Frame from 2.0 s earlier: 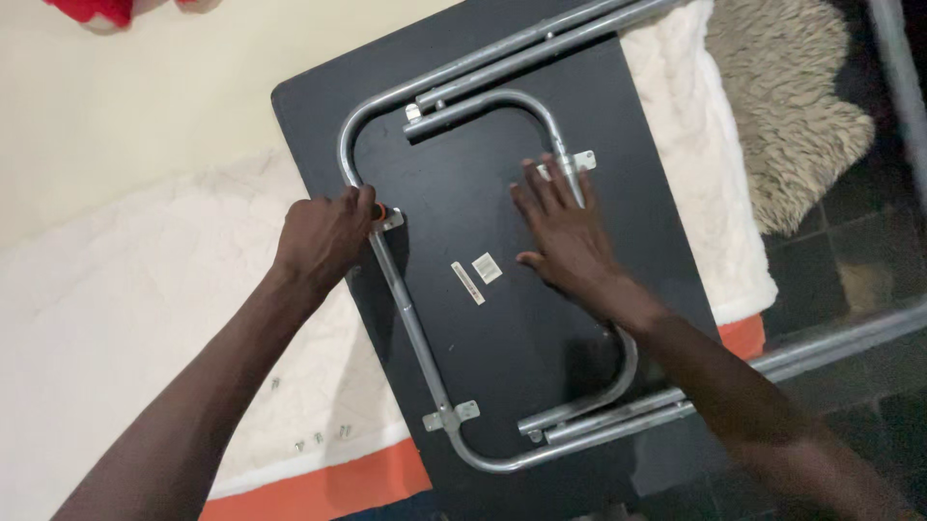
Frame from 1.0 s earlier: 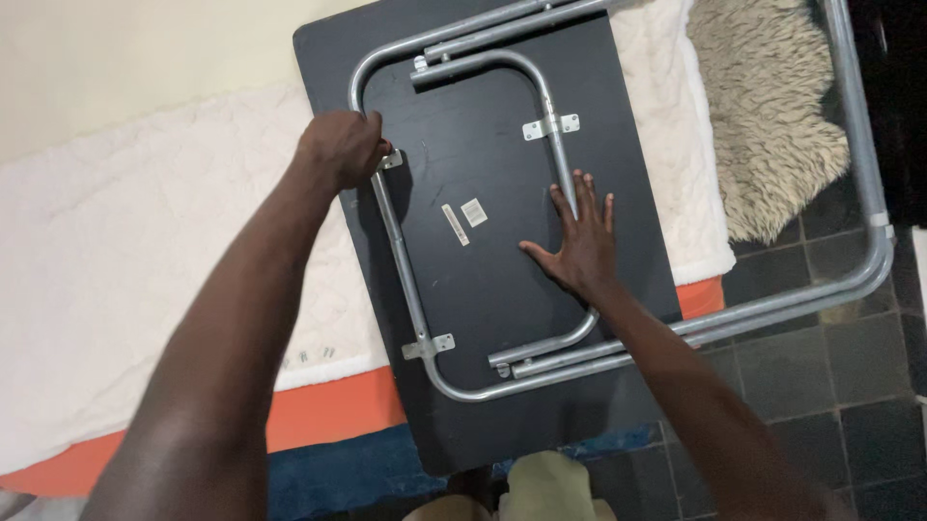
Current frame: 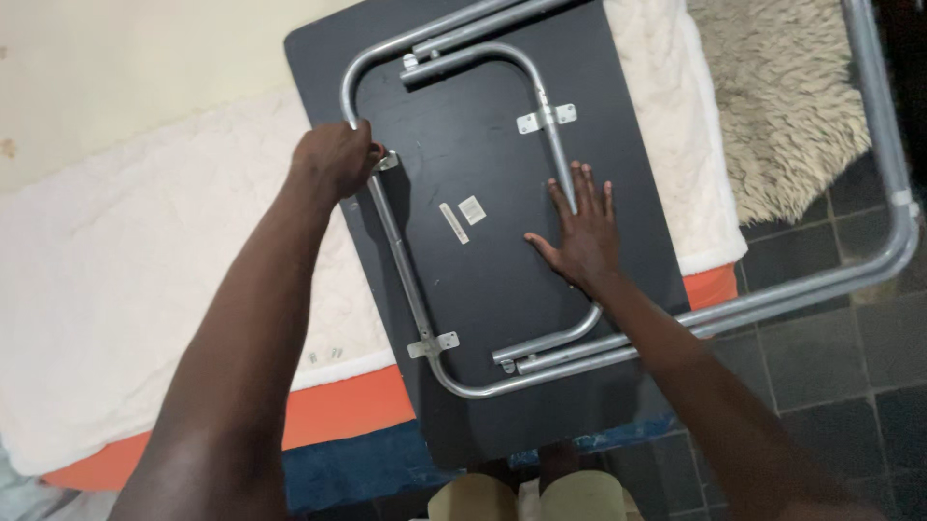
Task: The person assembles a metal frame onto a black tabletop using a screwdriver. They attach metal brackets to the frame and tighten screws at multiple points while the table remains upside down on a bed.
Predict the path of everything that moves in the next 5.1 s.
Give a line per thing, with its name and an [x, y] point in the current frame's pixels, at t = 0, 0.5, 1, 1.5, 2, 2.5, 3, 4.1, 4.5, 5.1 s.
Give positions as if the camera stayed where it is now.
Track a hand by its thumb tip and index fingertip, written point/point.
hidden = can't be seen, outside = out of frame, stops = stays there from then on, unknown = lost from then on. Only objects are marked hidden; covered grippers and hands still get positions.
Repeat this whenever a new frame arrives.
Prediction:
left hand: [382, 149]/[357, 142] [366, 149]/[369, 147] [378, 149]/[377, 140] [376, 149]/[366, 156] [378, 146]/[382, 133] [384, 133]/[376, 139] [379, 155]/[372, 141] [394, 162]/[378, 151] [384, 142]/[373, 161] [382, 157]/[369, 153]

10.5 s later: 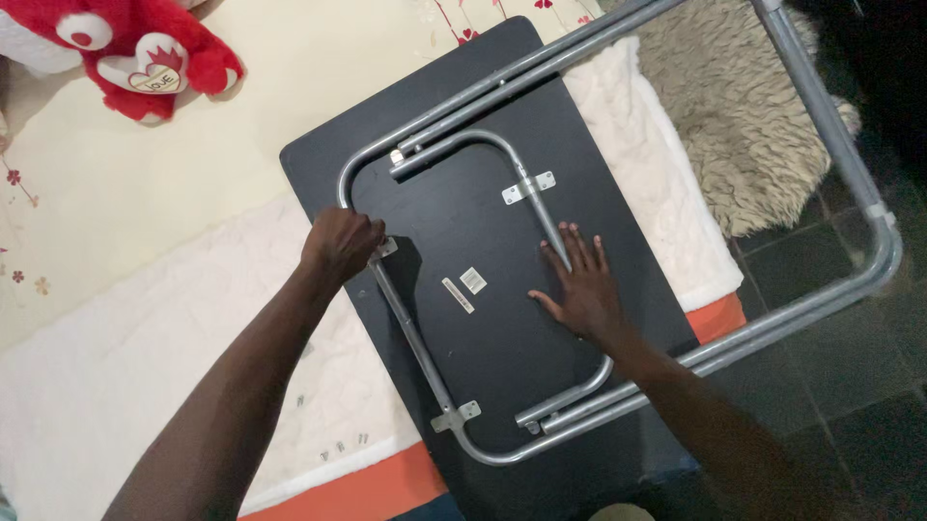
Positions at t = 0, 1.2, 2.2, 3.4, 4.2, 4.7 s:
left hand: [367, 250]/[358, 236] [383, 243]/[366, 238] [379, 244]/[361, 252] [385, 236]/[356, 256] [379, 239]/[347, 251] [376, 243]/[347, 244]

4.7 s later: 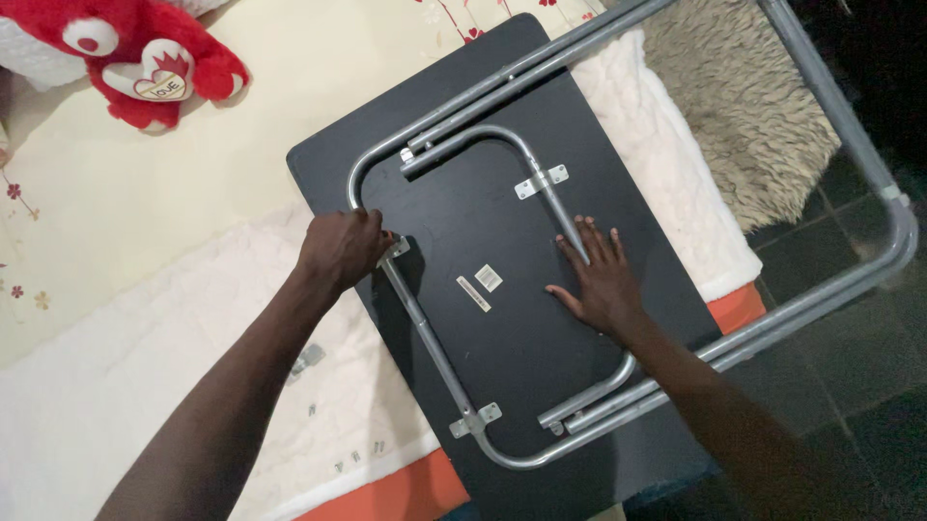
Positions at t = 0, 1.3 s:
orange-handled screwdriver: [387, 237] [343, 276]
left hand: [392, 237]/[363, 240] [346, 278]/[315, 281]

